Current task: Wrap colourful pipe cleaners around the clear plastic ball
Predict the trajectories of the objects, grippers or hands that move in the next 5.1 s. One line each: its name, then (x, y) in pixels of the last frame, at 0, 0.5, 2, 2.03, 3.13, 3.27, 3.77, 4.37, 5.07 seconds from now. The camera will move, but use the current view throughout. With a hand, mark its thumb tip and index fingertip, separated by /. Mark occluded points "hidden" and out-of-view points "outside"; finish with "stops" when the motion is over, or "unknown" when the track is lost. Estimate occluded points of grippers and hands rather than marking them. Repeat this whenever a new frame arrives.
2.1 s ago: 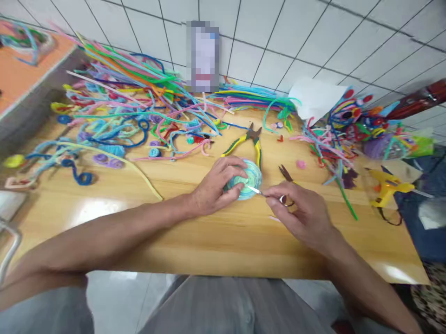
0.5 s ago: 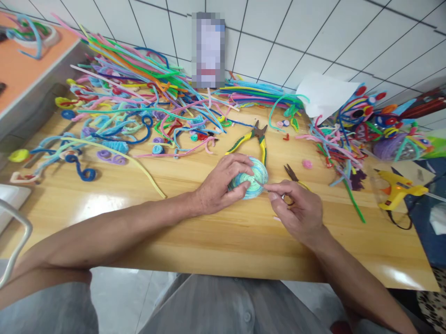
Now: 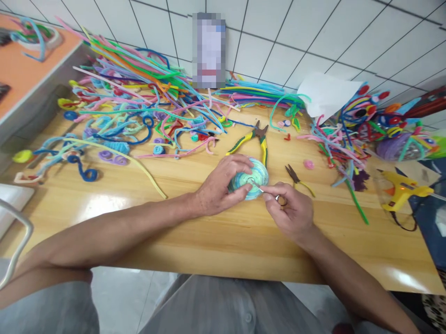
clear plastic ball wrapped in pipe cleaners: (250, 179) (251, 179) (252, 182) (252, 182) (256, 184) (258, 185) (258, 185) (254, 181) (253, 179)
small metal scissors: (269, 193) (268, 194) (312, 175) (311, 175) (307, 172) (306, 171) (309, 174) (326, 176) (283, 191)
left hand: (250, 187)/(253, 176) (250, 185)/(251, 181) (247, 186)/(250, 182) (247, 186)/(250, 182) (251, 189)/(256, 187) (252, 190)/(258, 187) (250, 187)/(256, 186) (254, 189)/(254, 183) (251, 186)/(255, 178)
right hand: (267, 193)/(258, 191) (266, 194)/(255, 190) (304, 188)/(308, 178) (300, 188)/(305, 179) (308, 176)/(309, 175) (307, 176)/(308, 176) (302, 177)/(304, 177) (310, 179)/(306, 182) (273, 191)/(265, 187)

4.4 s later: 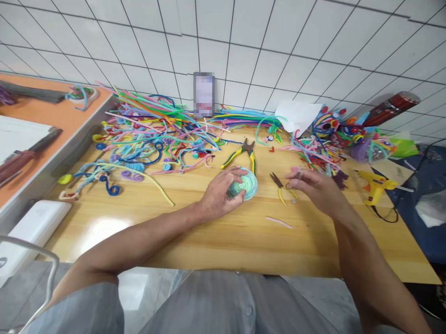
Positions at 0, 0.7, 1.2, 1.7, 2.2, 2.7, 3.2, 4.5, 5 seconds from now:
small metal scissors: (295, 176) (261, 190) (254, 193) (252, 192) (253, 193) (253, 195) (253, 195) (286, 171) (286, 171)
right hand: (288, 180)/(287, 183) (257, 190)/(250, 187) (252, 192)/(244, 192) (250, 192)/(243, 191) (249, 193)/(242, 188) (250, 194)/(243, 188) (250, 193)/(243, 190) (248, 190)/(243, 181) (247, 192)/(244, 184)

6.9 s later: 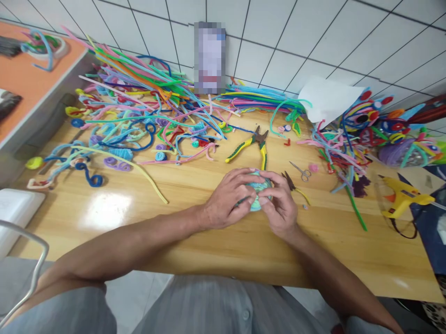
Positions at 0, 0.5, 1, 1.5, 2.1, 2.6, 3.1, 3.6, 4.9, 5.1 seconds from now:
clear plastic ball wrapped in pipe cleaners: (256, 190) (256, 190) (255, 191) (257, 192) (253, 191) (256, 191) (250, 186) (247, 193) (249, 197) (251, 195)
left hand: (253, 201)/(258, 200) (253, 201)/(261, 198) (253, 202)/(258, 201) (252, 199)/(256, 199) (250, 197)/(252, 192) (274, 210)/(268, 170) (262, 194)/(261, 169) (259, 212)/(260, 177) (256, 203)/(260, 175) (263, 202)/(262, 170)
right hand: (260, 198)/(257, 196) (261, 197)/(257, 196) (260, 199)/(258, 195) (261, 197)/(260, 182) (235, 207)/(258, 169) (235, 197)/(257, 169) (233, 200)/(265, 166) (236, 202)/(258, 172) (238, 212)/(259, 173) (244, 211)/(262, 171)

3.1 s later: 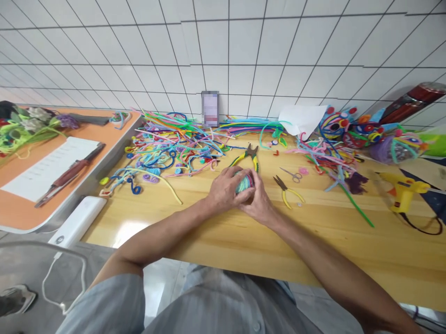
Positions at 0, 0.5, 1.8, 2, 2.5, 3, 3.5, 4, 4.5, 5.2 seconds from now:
clear plastic ball wrapped in pipe cleaners: (243, 186) (239, 189) (242, 193) (242, 189) (247, 195) stops
left hand: (252, 190)/(249, 171) (248, 201)/(245, 174) (244, 193)/(245, 173) (245, 188)/(246, 169) (253, 196)/(253, 175) (255, 205)/(253, 178) (254, 200)/(253, 178) stops
right hand: (233, 200)/(252, 168) (235, 201)/(246, 172) (237, 209)/(250, 176) (239, 206)/(250, 173) (245, 209)/(257, 177) (245, 214)/(257, 182) (246, 211)/(257, 180) (246, 212)/(256, 180) (241, 219)/(254, 180) (242, 220)/(255, 180)

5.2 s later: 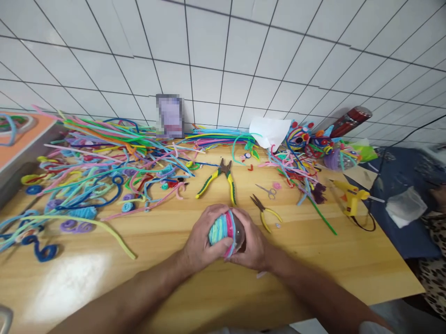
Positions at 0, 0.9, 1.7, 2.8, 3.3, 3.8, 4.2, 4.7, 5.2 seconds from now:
left hand: (231, 241)/(230, 211) (230, 240)/(229, 210) (230, 236)/(228, 210) (232, 239)/(230, 212) (234, 238)/(233, 210) (242, 237)/(240, 210) (244, 254)/(237, 212) (211, 244)/(231, 199) (225, 235)/(238, 202)
right hand: (221, 264)/(231, 209) (219, 261)/(231, 209) (221, 250)/(231, 207) (223, 251)/(234, 209) (228, 248)/(230, 206) (227, 244)/(236, 208) (225, 257)/(234, 212) (226, 256)/(239, 209) (231, 252)/(244, 210)

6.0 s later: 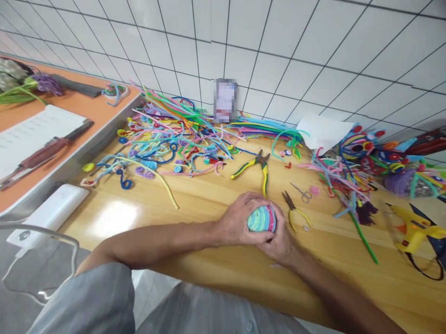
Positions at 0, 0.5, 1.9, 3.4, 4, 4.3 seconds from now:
clear plastic ball wrapped in pipe cleaners: (261, 221) (262, 221) (260, 221) (264, 211) (266, 211) (269, 208)
left hand: (271, 239)/(270, 204) (265, 251)/(271, 196) (273, 240)/(273, 204) (270, 209)/(270, 193) (272, 200)/(269, 191) (278, 220)/(270, 186)
right hand: (250, 236)/(270, 203) (252, 241)/(271, 201) (251, 235)/(269, 204) (251, 223)/(276, 197) (253, 228)/(278, 194) (263, 223)/(280, 190)

